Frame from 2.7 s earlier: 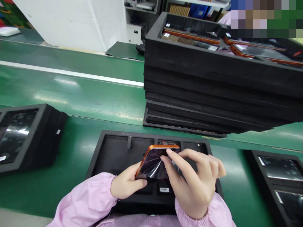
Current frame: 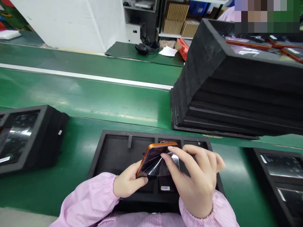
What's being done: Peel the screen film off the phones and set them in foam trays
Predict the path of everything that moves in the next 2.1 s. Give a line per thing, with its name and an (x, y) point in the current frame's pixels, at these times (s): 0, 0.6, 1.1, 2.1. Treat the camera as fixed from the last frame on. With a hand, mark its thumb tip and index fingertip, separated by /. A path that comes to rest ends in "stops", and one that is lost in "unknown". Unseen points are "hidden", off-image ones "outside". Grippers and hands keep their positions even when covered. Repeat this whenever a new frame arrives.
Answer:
orange-edged smartphone: (155, 161) (156, 162) (155, 166) (155, 173)
left hand: (149, 180)/(157, 167) (148, 186)/(154, 173) (146, 188)/(153, 176) (148, 199)/(158, 185)
right hand: (167, 150)/(169, 149) (165, 150)/(169, 147) (165, 152)/(167, 148) (162, 158)/(172, 147)

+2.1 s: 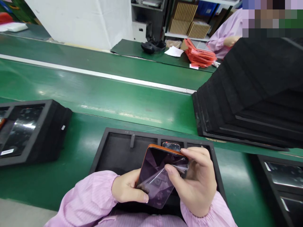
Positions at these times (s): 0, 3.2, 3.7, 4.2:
orange-edged smartphone: (160, 175) hidden (152, 170) hidden
left hand: (152, 201)/(162, 187) (117, 134)/(134, 127) (121, 134)/(137, 128) (126, 137)/(139, 129)

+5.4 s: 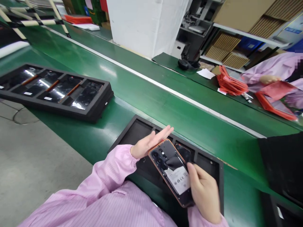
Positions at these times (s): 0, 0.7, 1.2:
orange-edged smartphone: (172, 172) (173, 171) (166, 149)
left hand: (155, 126)/(171, 122) (154, 127)/(171, 128) (139, 133)/(147, 123)
right hand: (190, 163)/(189, 178) (183, 160)/(182, 174) (172, 140)/(172, 149)

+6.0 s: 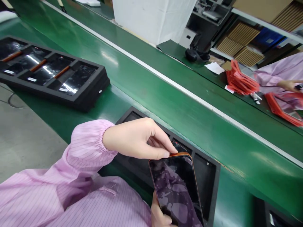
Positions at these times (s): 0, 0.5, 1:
orange-edged smartphone: (177, 194) (178, 196) (174, 200)
left hand: (166, 155)/(181, 160) (162, 157)/(178, 162) (156, 152)/(166, 158)

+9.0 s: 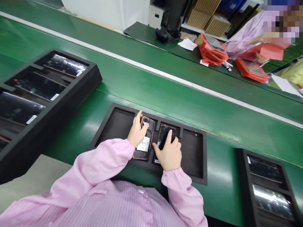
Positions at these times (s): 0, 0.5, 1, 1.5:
orange-edged smartphone: (164, 142) (170, 146) (169, 143) (177, 143)
left hand: (147, 123)/(141, 110) (170, 149)/(165, 125) (166, 168)/(165, 128) (166, 155)/(164, 127)
right hand: (154, 143)/(172, 131) (167, 142)/(171, 125) (165, 144)/(174, 121) (181, 139)/(178, 130)

